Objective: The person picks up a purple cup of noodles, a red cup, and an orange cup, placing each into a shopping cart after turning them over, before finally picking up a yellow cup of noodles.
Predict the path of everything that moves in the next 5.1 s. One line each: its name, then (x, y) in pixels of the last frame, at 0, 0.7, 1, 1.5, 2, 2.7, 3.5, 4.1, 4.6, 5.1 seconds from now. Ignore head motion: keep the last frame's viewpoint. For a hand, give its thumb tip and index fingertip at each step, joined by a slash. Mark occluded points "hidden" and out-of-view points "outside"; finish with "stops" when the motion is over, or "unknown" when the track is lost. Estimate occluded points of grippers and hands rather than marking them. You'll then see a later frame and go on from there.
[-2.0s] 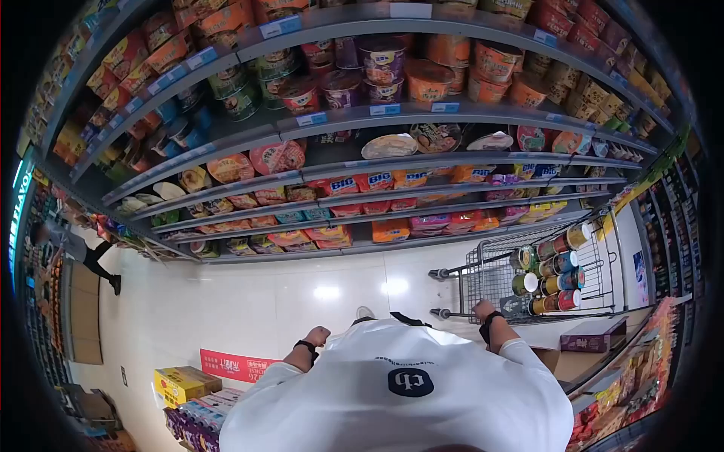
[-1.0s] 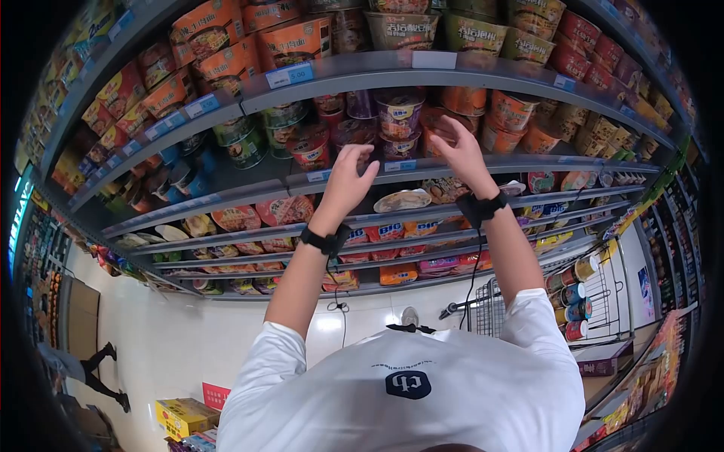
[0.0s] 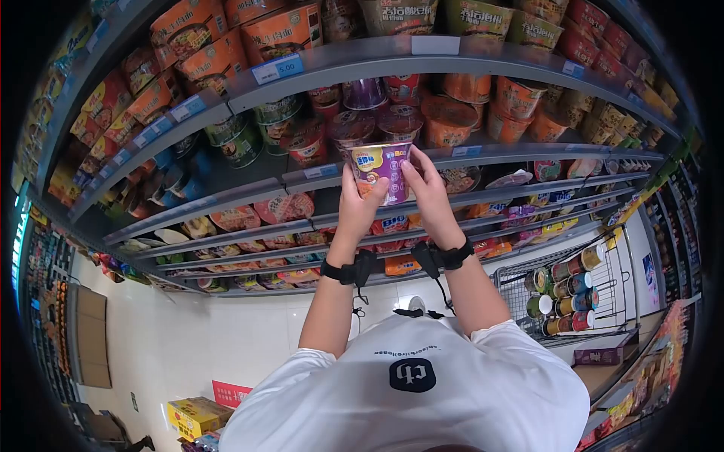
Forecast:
purple noodle cup: (381, 172) (418, 247) (455, 251) (479, 261) (501, 280) (517, 264) (521, 232) (550, 243) (584, 301) (589, 330)
left hand: (388, 179)/(363, 156) (407, 258)/(393, 231) (450, 270)/(436, 247) (472, 275)/(452, 248) (503, 294)/(488, 274) (520, 278)/(505, 257) (510, 225)/(505, 215) (541, 227)/(544, 221) (568, 319)/(589, 277) (576, 349)/(600, 308)
right hand: (406, 163)/(407, 149) (436, 252)/(431, 231) (465, 260)/(467, 237) (494, 275)/(497, 241) (523, 290)/(513, 261) (531, 276)/(538, 247) (548, 238)/(538, 219) (562, 252)/(573, 245) (569, 317)/(603, 308) (576, 344)/(612, 330)

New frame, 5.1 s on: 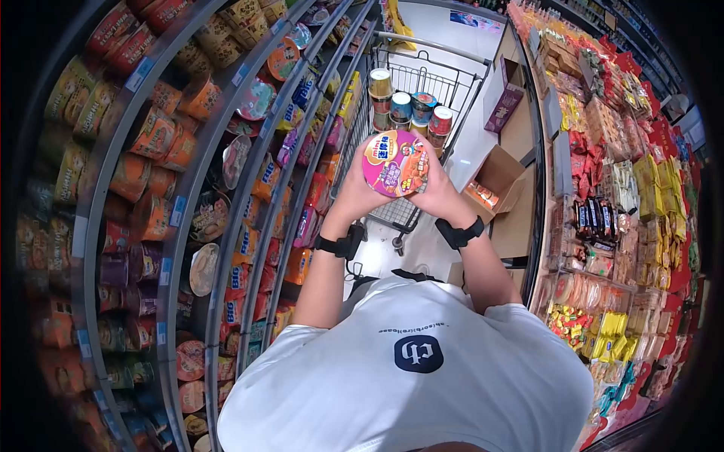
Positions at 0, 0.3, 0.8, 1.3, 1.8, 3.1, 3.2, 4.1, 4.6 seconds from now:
purple noodle cup: (396, 163) (411, 161) (392, 125) (393, 109) (400, 90) (401, 78) stops
left hand: (406, 193)/(377, 138) (421, 195)/(389, 141) (403, 155)/(373, 114) (396, 140)/(388, 99) (400, 120)/(396, 91) (406, 101)/(389, 90) stops
right hand: (398, 191)/(414, 132) (406, 190)/(427, 141) (399, 161)/(415, 119) (386, 138)/(409, 91) (404, 116)/(403, 78) (401, 93)/(411, 71) (401, 94)/(414, 72) (402, 96)/(419, 78) (405, 97)/(423, 79)

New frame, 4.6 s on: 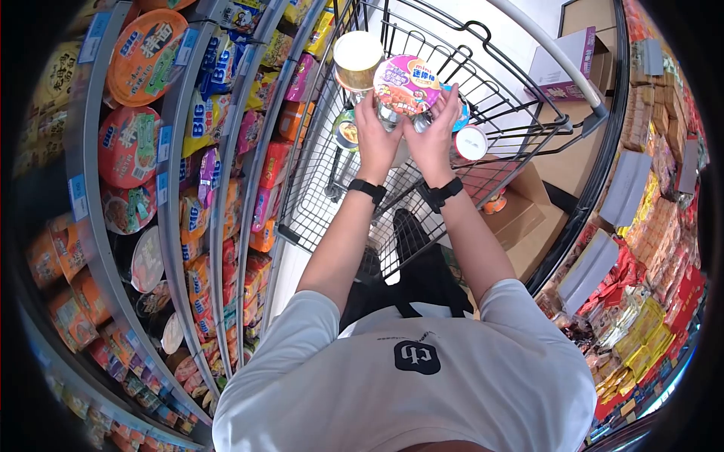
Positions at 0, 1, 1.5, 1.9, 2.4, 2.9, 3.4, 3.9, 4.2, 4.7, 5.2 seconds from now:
purple noodle cup: (139, 356) (139, 356) (139, 356) (139, 356) (139, 356) (139, 356) (140, 355) (144, 376) (150, 383) (184, 367) (196, 373)
left hand: (404, 119)/(373, 91) (323, 334)/(325, 337) (343, 366)/(347, 366) (351, 358)/(353, 357) (257, 349)/(261, 347) (175, 392)/(168, 394) (155, 382)/(144, 386) (154, 400)/(148, 414) (162, 412)/(157, 420) (189, 405)/(178, 390) (197, 411)/(184, 395)
right hand: (403, 117)/(456, 86) (321, 312)/(313, 300) (338, 293)/(343, 287) (310, 294)/(313, 287) (289, 274)/(294, 273) (182, 353)/(177, 345) (156, 389)/(138, 379) (158, 407)/(141, 406) (161, 419)/(141, 409) (186, 406)/(175, 386) (195, 417)/(181, 397)

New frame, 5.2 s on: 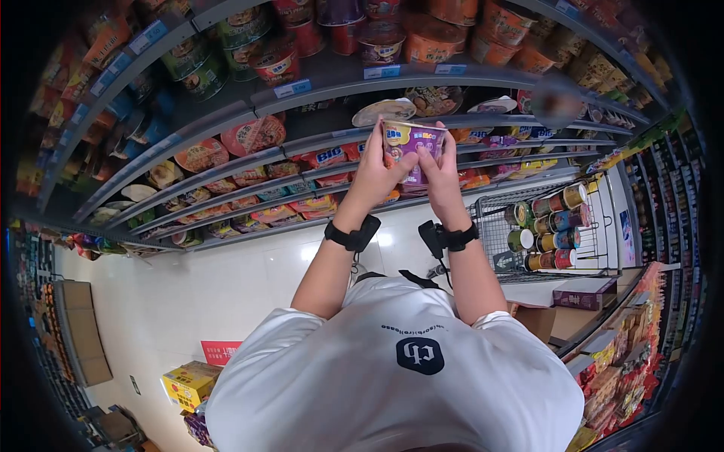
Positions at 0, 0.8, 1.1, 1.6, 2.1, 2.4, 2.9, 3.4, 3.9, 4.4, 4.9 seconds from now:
purple noodle cup: (412, 151) (466, 185) (472, 181) (466, 180) (466, 181) (471, 188) (502, 198) (547, 231) (580, 246) (599, 253) (600, 267)
left hand: (410, 152)/(388, 127) (473, 186)/(451, 157) (489, 193)/(465, 164) (473, 186)/(458, 160) (471, 191)/(456, 166) (473, 188)/(457, 165) (518, 216)/(494, 175) (560, 254)/(551, 216) (577, 272)/(589, 224) (586, 266)/(610, 233) (590, 271)/(617, 248)
right hand: (423, 147)/(431, 125) (495, 191)/(489, 160) (498, 188)/(505, 158) (490, 188)/(499, 155) (487, 192)/(499, 158) (506, 197)/(502, 164) (538, 209)/(535, 179) (569, 252)/(581, 224) (575, 267)/(608, 251) (590, 258)/(619, 261) (589, 266)/(615, 277)

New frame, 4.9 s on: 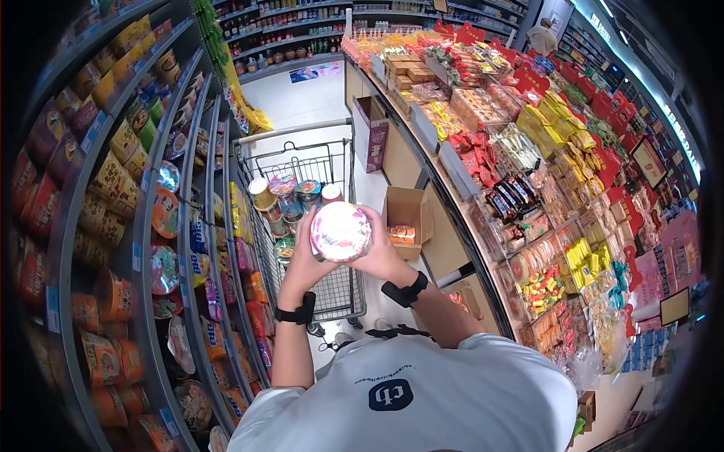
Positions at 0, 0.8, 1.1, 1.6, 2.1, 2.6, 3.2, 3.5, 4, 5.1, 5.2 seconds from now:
purple noodle cup: (340, 232) (298, 263) (292, 274) (280, 272) (257, 292) (261, 275) (303, 190) (308, 154) (296, 143) (291, 150) (291, 150)
left hand: (346, 258)/(314, 209) (341, 267)/(299, 214) (328, 272)/(299, 228) (298, 244)/(298, 234) (290, 253)/(293, 228) (289, 251)/(286, 232) (325, 229)/(307, 216) (320, 199)/(307, 197) (311, 203)/(303, 206) (310, 205)/(298, 203) (306, 209)/(297, 211)
right hand: (339, 267)/(354, 210) (332, 259)/(355, 204) (339, 225)/(337, 223) (320, 254)/(329, 219) (308, 283)/(313, 227) (313, 271)/(314, 226) (323, 229)/(331, 202) (320, 195)/(326, 171) (307, 186)/(309, 165) (307, 195)/(309, 174) (307, 195)/(309, 174)

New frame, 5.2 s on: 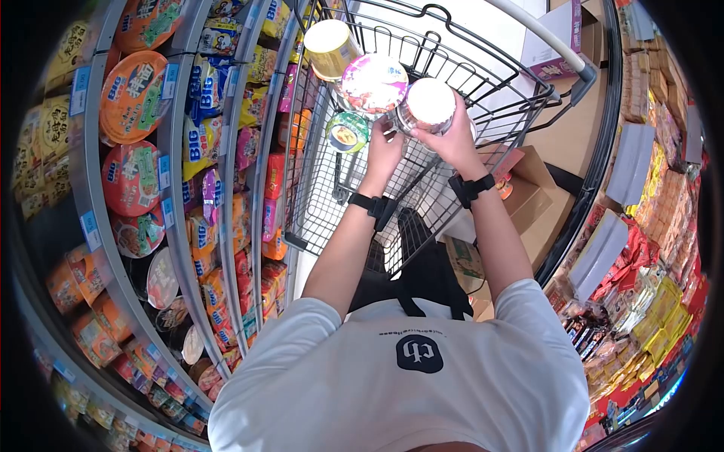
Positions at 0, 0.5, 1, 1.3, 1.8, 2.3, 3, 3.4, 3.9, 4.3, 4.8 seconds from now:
purple noodle cup: (428, 107) (425, 108) (433, 98) (434, 95) (437, 88) stops
red noodle cup: (450, 142) (450, 142) (450, 142) (450, 142) (450, 142) (454, 129) (455, 123) (457, 115) (466, 109) (463, 112) (461, 117)
left hand: (401, 131)/(386, 117) (384, 120)/(349, 102) (392, 108)/(362, 89) (390, 102)/(366, 80) (368, 126)/(361, 114) (411, 141)/(404, 126) (423, 133)/(416, 116) (423, 144)/(415, 126) (460, 146)/(442, 109) (450, 143)/(432, 119) (345, 210)/(345, 202)

